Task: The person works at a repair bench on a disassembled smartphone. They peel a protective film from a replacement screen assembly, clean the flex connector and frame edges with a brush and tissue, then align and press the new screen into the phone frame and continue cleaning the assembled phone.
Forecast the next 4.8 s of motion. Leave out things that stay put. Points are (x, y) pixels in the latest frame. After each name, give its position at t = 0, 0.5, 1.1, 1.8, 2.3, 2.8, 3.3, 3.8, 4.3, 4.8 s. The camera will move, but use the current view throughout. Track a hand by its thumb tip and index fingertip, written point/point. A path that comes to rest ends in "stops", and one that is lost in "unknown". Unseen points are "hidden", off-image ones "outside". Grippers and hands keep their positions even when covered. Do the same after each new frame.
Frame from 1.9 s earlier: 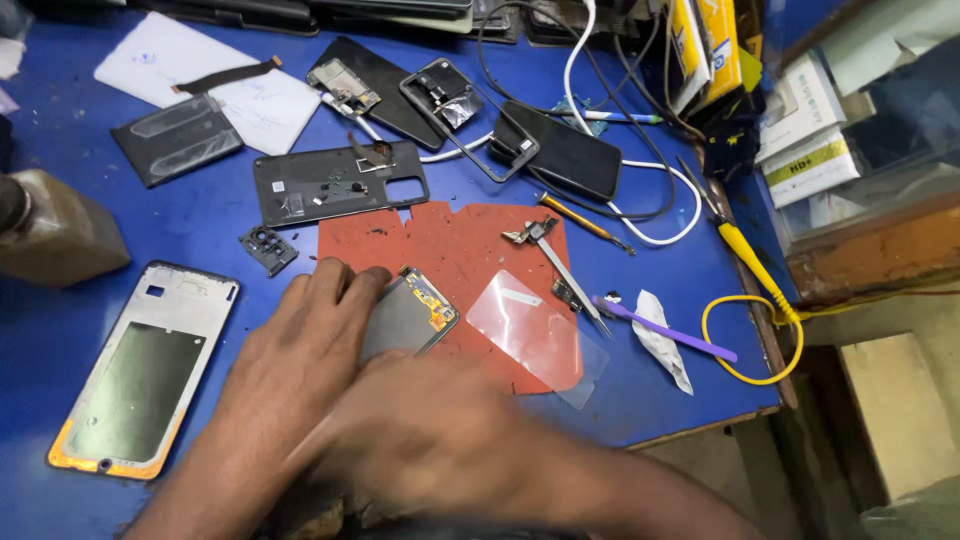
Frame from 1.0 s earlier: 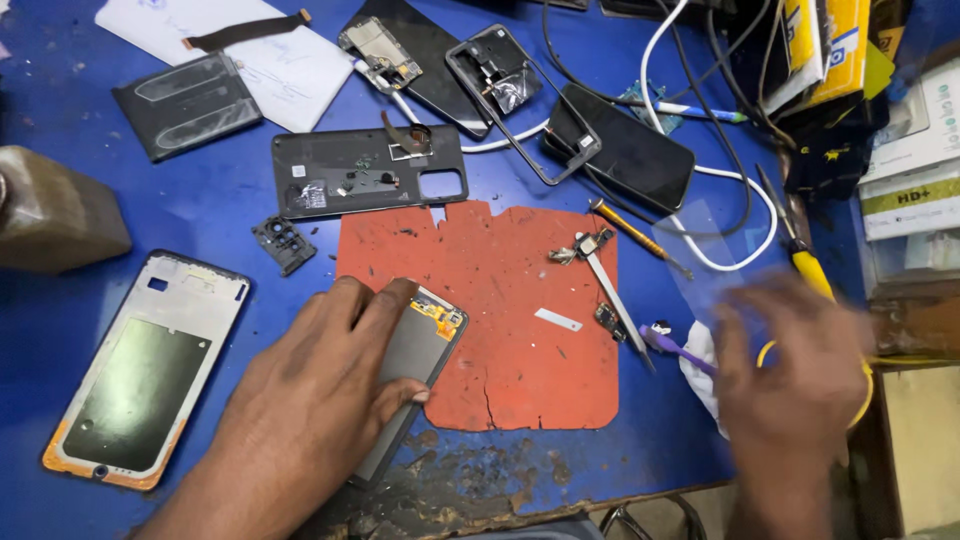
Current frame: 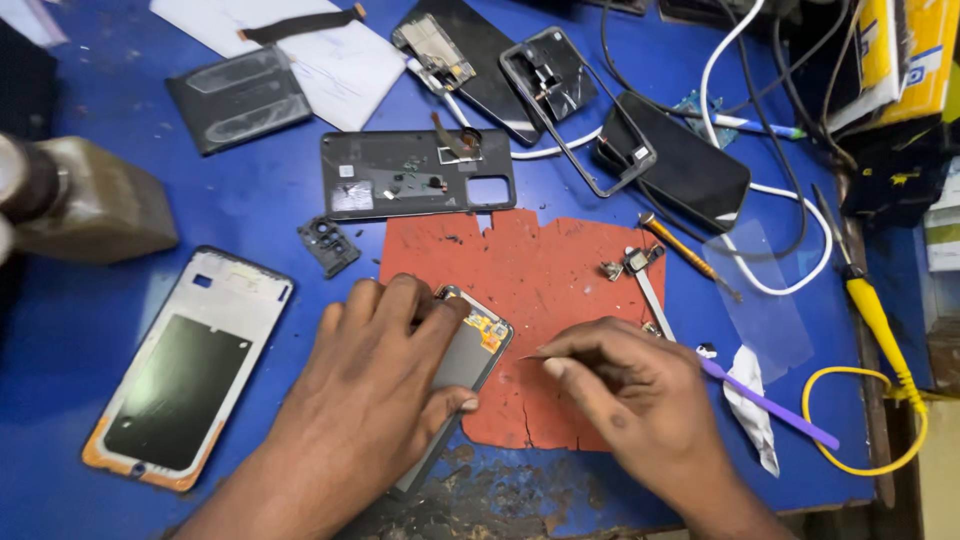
small metal cutter blade: (540, 355) (522, 367) (520, 367) (517, 365) (516, 370) (515, 366) stops
left hand: (470, 404)/(462, 308) (468, 421)/(465, 327) (467, 419)/(467, 334) (470, 421)/(471, 339) (469, 418)/(470, 335) (468, 422)/(470, 336) (445, 412)/(483, 345) (440, 417)/(486, 361) (472, 378)/(477, 349) (488, 361)/(488, 338)
right hand: (566, 366)/(554, 349) (546, 374)/(534, 352) (548, 370)/(535, 351) (546, 369)/(535, 350) (547, 370)/(534, 353) (547, 369)/(532, 352) (549, 372)/(534, 357) (553, 368)/(542, 352) (541, 362)/(528, 345) (543, 361)/(530, 350)

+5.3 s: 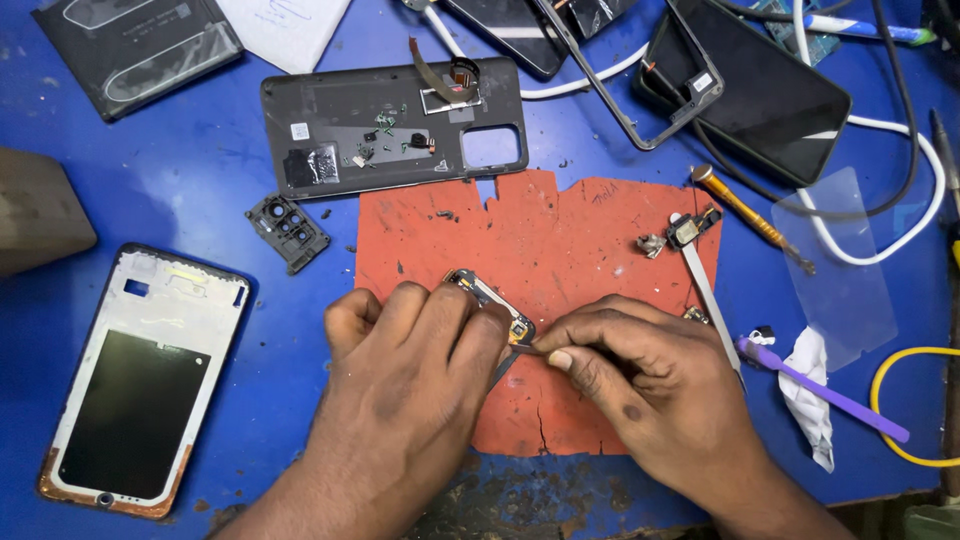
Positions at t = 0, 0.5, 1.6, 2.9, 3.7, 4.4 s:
phone screen assembly with orange flex cable: (441, 375) (441, 367) (431, 355) (427, 353) (418, 354) (417, 352)
left hand: (475, 357)/(493, 325) (491, 410)/(492, 336) (463, 397)/(494, 348) (462, 403)/(495, 355) (489, 376)/(499, 341) (480, 366)/(497, 339)

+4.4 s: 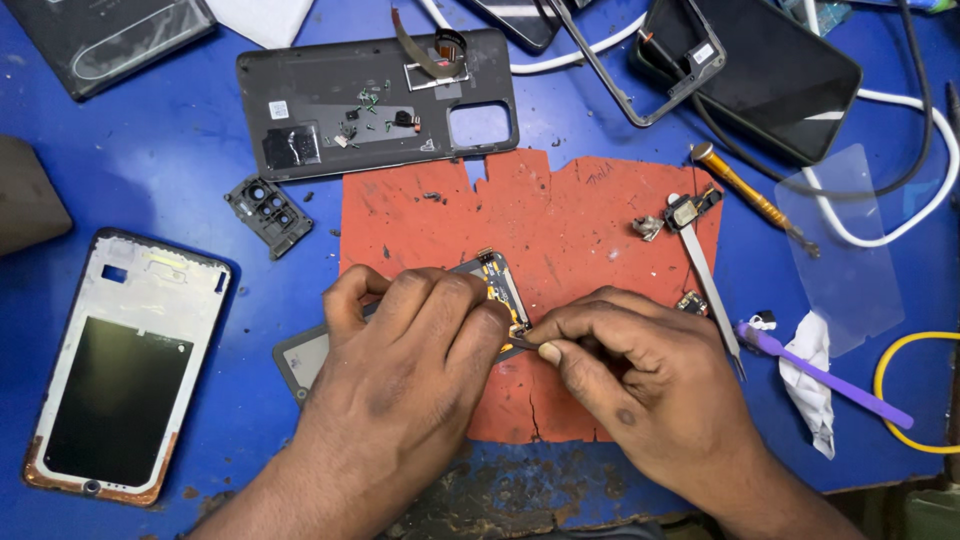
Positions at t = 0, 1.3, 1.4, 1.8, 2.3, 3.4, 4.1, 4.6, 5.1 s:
phone screen assembly with orange flex cable: (405, 337) (405, 334) (404, 333) (405, 330) (407, 333) (456, 386) (539, 345) (522, 314) (527, 319)
small metal cutter blade: (531, 343) (556, 327) (562, 317) (574, 301) (599, 280) (629, 321) stops
purple toothbrush: (825, 376) (825, 376) (825, 376) (825, 376) (825, 376) (825, 376) (801, 349) (623, 411) (521, 418)
left hand: (469, 351)/(487, 324) (490, 350)/(483, 322) (489, 349)/(481, 327) (478, 374)/(475, 342) (334, 264)/(316, 245) (468, 457)/(410, 337) (465, 413)/(476, 309) (471, 418)/(468, 310) (479, 418)/(465, 300)
right hand: (560, 351)/(542, 332) (590, 341)/(582, 314) (594, 330)/(589, 308) (600, 314)/(596, 292) (623, 288)/(614, 267) (555, 450)/(549, 359) (786, 365)/(790, 326) (610, 414)/(620, 403) (506, 435)/(498, 409)

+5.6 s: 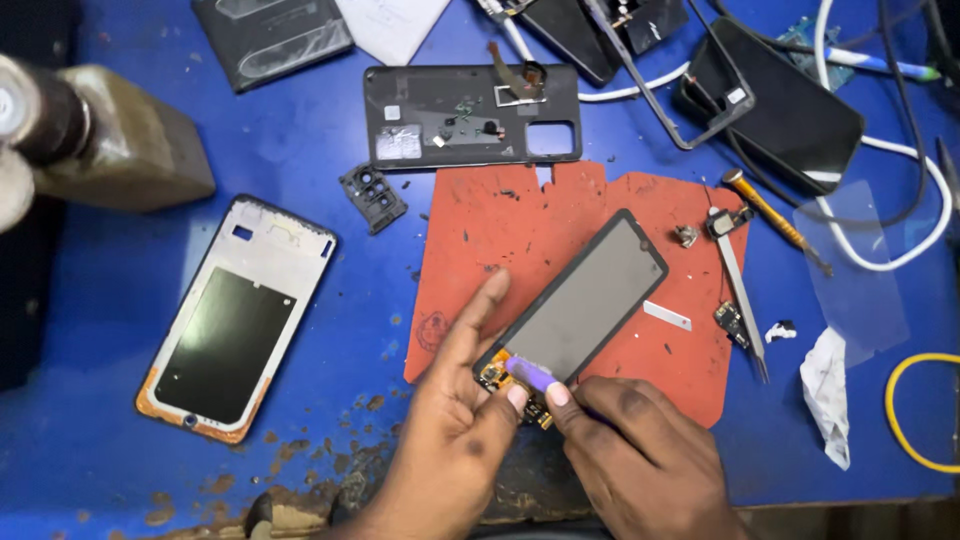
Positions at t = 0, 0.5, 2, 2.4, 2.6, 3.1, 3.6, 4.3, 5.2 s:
phone screen assembly with orange flex cable: (573, 312) (570, 312) (532, 344) (528, 345) (525, 344) (538, 354) stops
purple toothbrush: (574, 397) (575, 396) (859, 359) stops
crumpled white tissue: (826, 393) (826, 393) (810, 377) (749, 431) (539, 386) (491, 352) stops
left hand: (516, 406)/(498, 294) (522, 402)/(498, 285) (458, 300)/(465, 282) (370, 364)/(403, 328) (422, 402)/(437, 365) (471, 441)/(438, 339) (473, 442)/(443, 332) (467, 441)/(434, 335) (466, 444)/(434, 331)
right hand: (559, 412)/(561, 392) (555, 407)/(560, 387) (819, 418)/(845, 405) (750, 410)/(747, 391) (558, 386)/(555, 366) (511, 408)/(497, 364) (501, 413)/(492, 361) stops

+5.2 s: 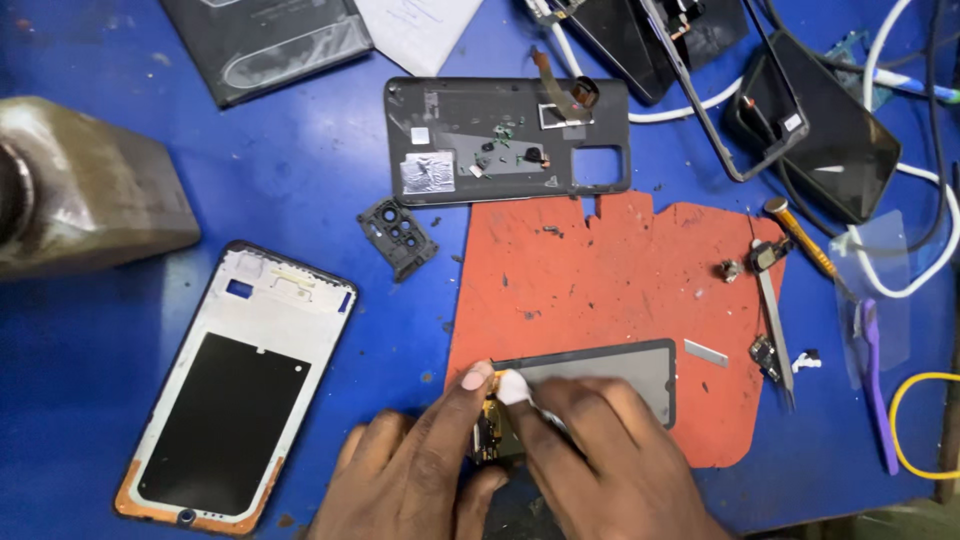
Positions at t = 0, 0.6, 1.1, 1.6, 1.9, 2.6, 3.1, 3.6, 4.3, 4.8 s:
phone screen assembly with orange flex cable: (574, 395) (569, 403) (573, 399) (573, 399) (573, 399) (577, 397) (602, 370) stops
small metal cutter blade: (705, 353) (705, 353) (705, 353) (705, 353) (705, 355) (690, 347) (658, 382) (623, 420) (612, 417) (621, 413)
crumpled white tissue: (513, 388) (587, 367) (906, 330) stops
left hand: (489, 482)/(459, 372) (489, 480)/(457, 375) (447, 454)/(396, 469) (339, 462)/(369, 426) (315, 402)/(334, 370) (463, 468)/(468, 368) (541, 490)/(487, 411) (517, 468)/(514, 449) (507, 466)/(515, 449) (513, 465)/(522, 441)
right hand: (536, 458)/(528, 402) (622, 382)/(599, 348) (930, 324)/(900, 330) (904, 351)/(895, 336) (743, 369)/(748, 358) (695, 362)/(723, 348) (733, 362)/(750, 367) (634, 422)/(656, 432) (633, 416)/(640, 391) (634, 411)/(638, 395)

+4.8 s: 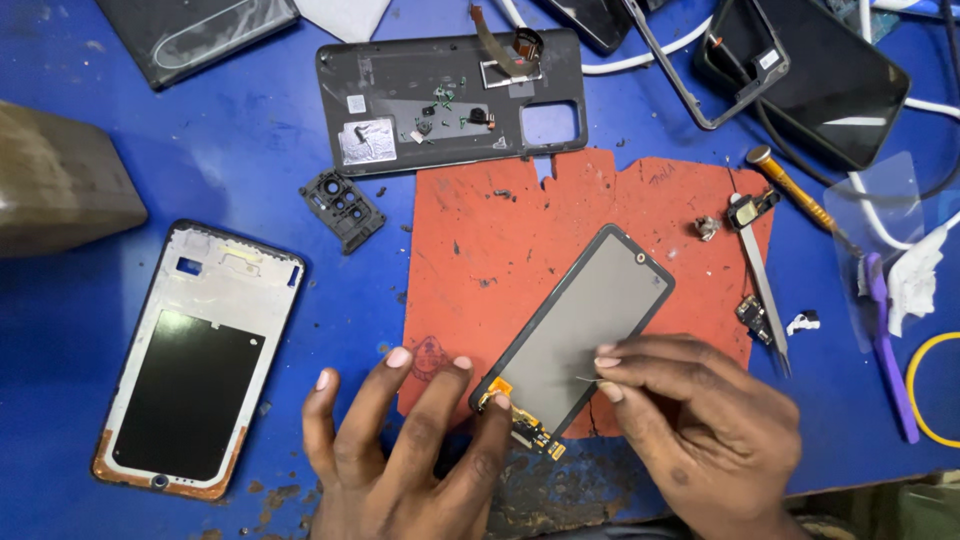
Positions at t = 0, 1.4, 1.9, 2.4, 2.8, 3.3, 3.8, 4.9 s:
phone screen assembly with orange flex cable: (573, 332) (582, 325) (579, 328) (573, 344) (577, 346) (565, 348) (580, 365) (582, 368)
small metal cutter blade: (595, 380) (527, 390) (547, 368) (550, 351) (552, 337) (555, 320) (534, 329) (533, 331)
left hand: (490, 435)/(497, 411) (485, 444)/(496, 400) (481, 448)/(496, 396) (479, 444)/(479, 399) (498, 439)/(496, 402) (492, 418)/(476, 344) (505, 430)/(488, 354) (504, 431)/(490, 359)
right hand: (610, 377)/(612, 360) (536, 403)/(546, 387) (574, 380)/(562, 354) (584, 382)/(582, 347) (624, 324)/(629, 317) (583, 329)/(583, 313) (556, 346)/(558, 317) (549, 346)/(553, 323)

